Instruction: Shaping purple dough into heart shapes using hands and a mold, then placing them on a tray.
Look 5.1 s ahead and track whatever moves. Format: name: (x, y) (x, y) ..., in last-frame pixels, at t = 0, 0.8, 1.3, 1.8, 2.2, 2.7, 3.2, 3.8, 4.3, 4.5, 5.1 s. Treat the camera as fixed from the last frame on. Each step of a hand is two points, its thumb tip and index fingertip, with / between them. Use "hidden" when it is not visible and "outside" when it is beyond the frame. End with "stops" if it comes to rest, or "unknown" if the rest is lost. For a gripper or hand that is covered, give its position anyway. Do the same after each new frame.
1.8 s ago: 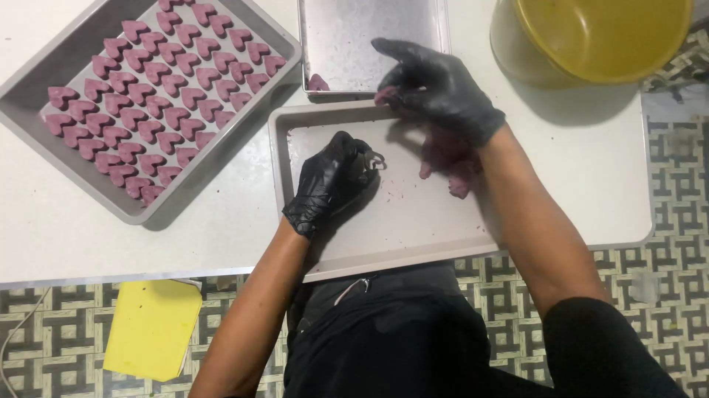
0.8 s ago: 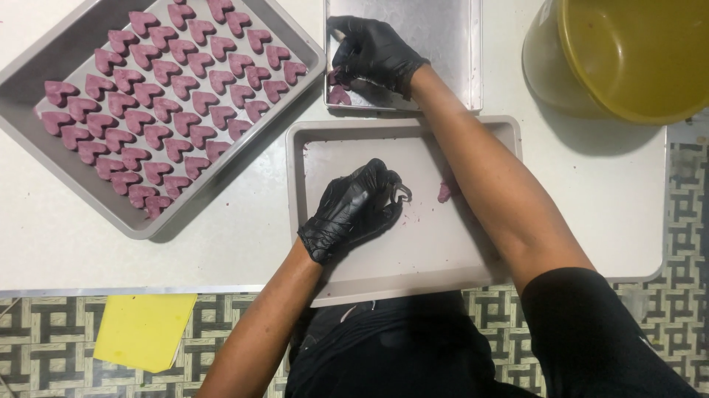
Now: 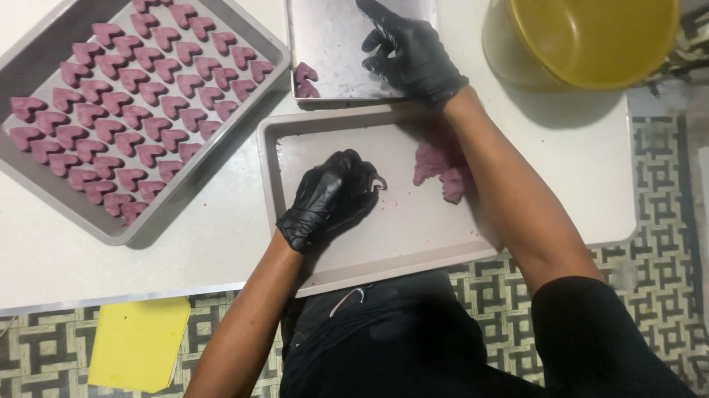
metal heart-shaped cutter: (377, 185) (386, 197) stops
small purple dough piece: hidden hidden (413, 211) (407, 208) (403, 205) (397, 202) (383, 192) (387, 196) (383, 190) stops
left hand: (368, 184)/(363, 184) (381, 208)/(379, 191) (380, 206)/(379, 184) (376, 203)/(374, 181) (379, 207)/(380, 183) stops
right hand: (373, 60)/outside (417, 190)/(411, 176) (410, 214)/(406, 205) (420, 214)/(415, 205) (405, 218)/(402, 212) (388, 207)/(386, 194) (388, 188)/(389, 181) (391, 191)/(380, 174) (401, 187)/(400, 159) (405, 190)/(401, 161) (394, 195)/(404, 152)

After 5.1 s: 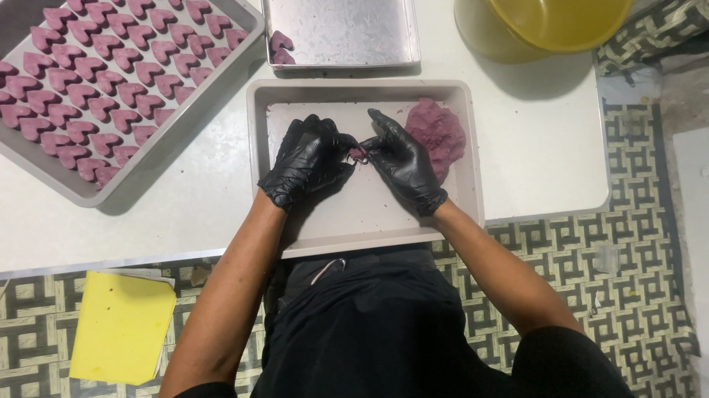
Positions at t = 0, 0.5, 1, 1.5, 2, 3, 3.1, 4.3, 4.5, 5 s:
left hand: (352, 173)/(355, 149) (349, 173)/(352, 152) (350, 174)/(351, 152) (348, 165)/(346, 160) (356, 173)/(353, 164) (351, 168)/(346, 167) (350, 168)/(347, 165) (365, 162)/(361, 134) (349, 145)/(345, 125) (353, 151)/(346, 140)
right hand: (366, 156)/(373, 112) (356, 162)/(366, 122) (364, 177)/(355, 160) (365, 169)/(370, 116) (363, 152)/(370, 119) (354, 165)/(342, 149) (352, 161)/(344, 145) (434, 169)/(446, 150) (428, 180)/(457, 158) (439, 162)/(447, 155)

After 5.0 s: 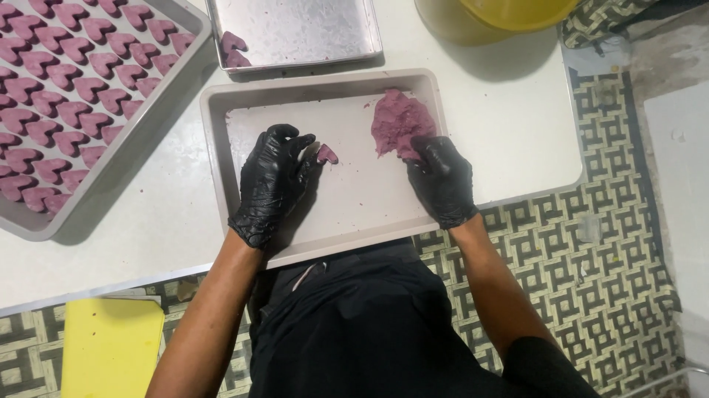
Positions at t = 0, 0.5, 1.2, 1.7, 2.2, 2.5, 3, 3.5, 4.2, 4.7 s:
left hand: (318, 152)/(308, 142) (315, 154)/(311, 147) (295, 147)/(291, 143) (274, 138)/(279, 123) (274, 139)/(279, 125) (289, 147)/(293, 133) (314, 169)/(311, 157) (328, 175)/(328, 164) (321, 163)/(322, 162) (320, 172)/(321, 167)
right hand: (409, 154)/(416, 147) (430, 168)/(424, 145) (322, 157)/(308, 136) (324, 161)/(316, 160) (308, 159)/(302, 153) (299, 151)/(301, 154) (329, 159)/(327, 152) (326, 168)/(318, 148) (327, 176)/(332, 166) (334, 170)/(343, 168)

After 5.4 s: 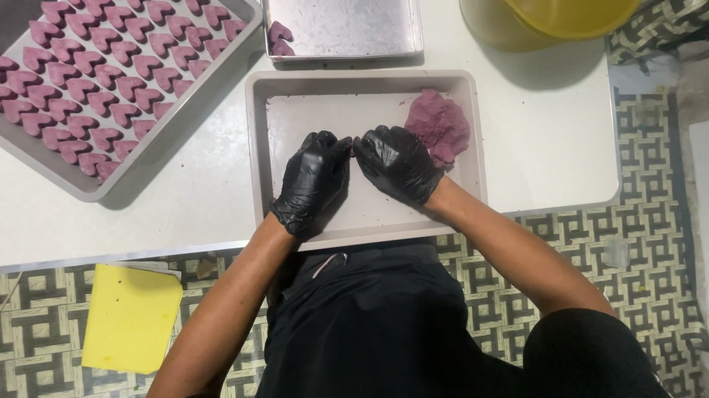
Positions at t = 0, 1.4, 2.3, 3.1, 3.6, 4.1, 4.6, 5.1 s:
left hand: (346, 155)/(347, 157) (337, 160)/(338, 153) (346, 156)/(344, 143) (364, 186)/(370, 130) (366, 166)/(356, 127) (357, 151)/(362, 140) (356, 163)/(357, 145) (357, 160)/(360, 143)
right hand: (357, 148)/(367, 149) (354, 141)/(350, 142) (374, 146)/(375, 138) (385, 146)/(376, 131) (366, 153)/(362, 138) (369, 137)/(365, 139) (373, 147)/(379, 157) (378, 155)/(370, 137)

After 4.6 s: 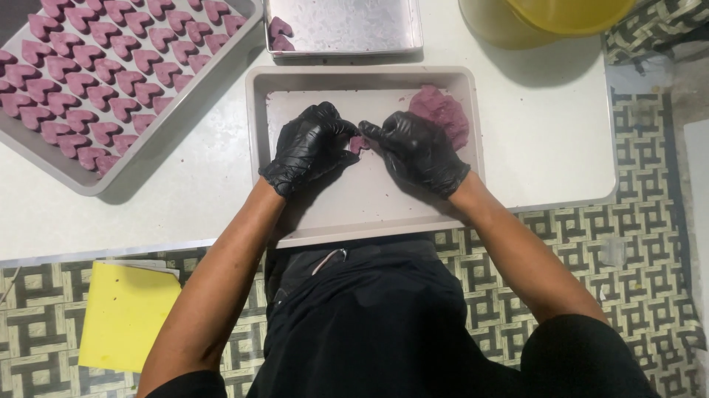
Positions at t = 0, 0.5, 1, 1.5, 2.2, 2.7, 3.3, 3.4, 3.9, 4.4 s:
left hand: (354, 159)/(356, 142) (356, 157)/(358, 140) (354, 160)/(353, 135) (355, 159)/(353, 135) (355, 161)/(354, 140) (357, 159)/(354, 140) (356, 158)/(351, 140) (357, 158)/(350, 142) (361, 154)/(349, 131) (374, 187)/(349, 127)
right hand: (372, 142)/(378, 153) (377, 151)/(368, 133) (369, 154)/(361, 143) (362, 142)/(358, 131) (376, 151)/(384, 138) (363, 161)/(362, 154) (361, 158)/(363, 156) (363, 157)/(362, 153) (401, 130)/(405, 120) (378, 161)/(384, 141)

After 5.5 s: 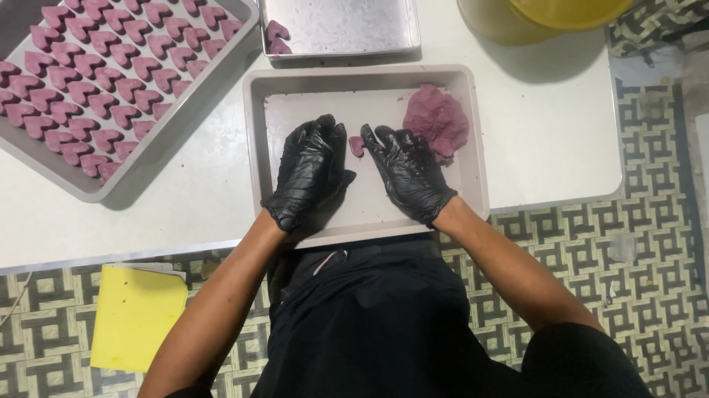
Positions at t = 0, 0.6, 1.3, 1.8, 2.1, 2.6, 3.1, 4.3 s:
metal heart-shaped cutter: (357, 146) (357, 146) (357, 147) (359, 145) (361, 145) (362, 144) (361, 143) (319, 97)
left hand: (349, 171)/(339, 121) (356, 175)/(331, 105) (359, 171)/(337, 108) (359, 167)/(341, 150) (358, 163)/(345, 151) (356, 160)/(346, 150) (357, 160)/(347, 148) (330, 105)/(308, 97)
right hand: (380, 166)/(362, 135) (347, 174)/(343, 125) (360, 184)/(358, 137) (367, 147)/(364, 139) (367, 150)/(364, 141) (366, 144)/(365, 137) (367, 143)/(367, 136) (350, 139)/(355, 139)

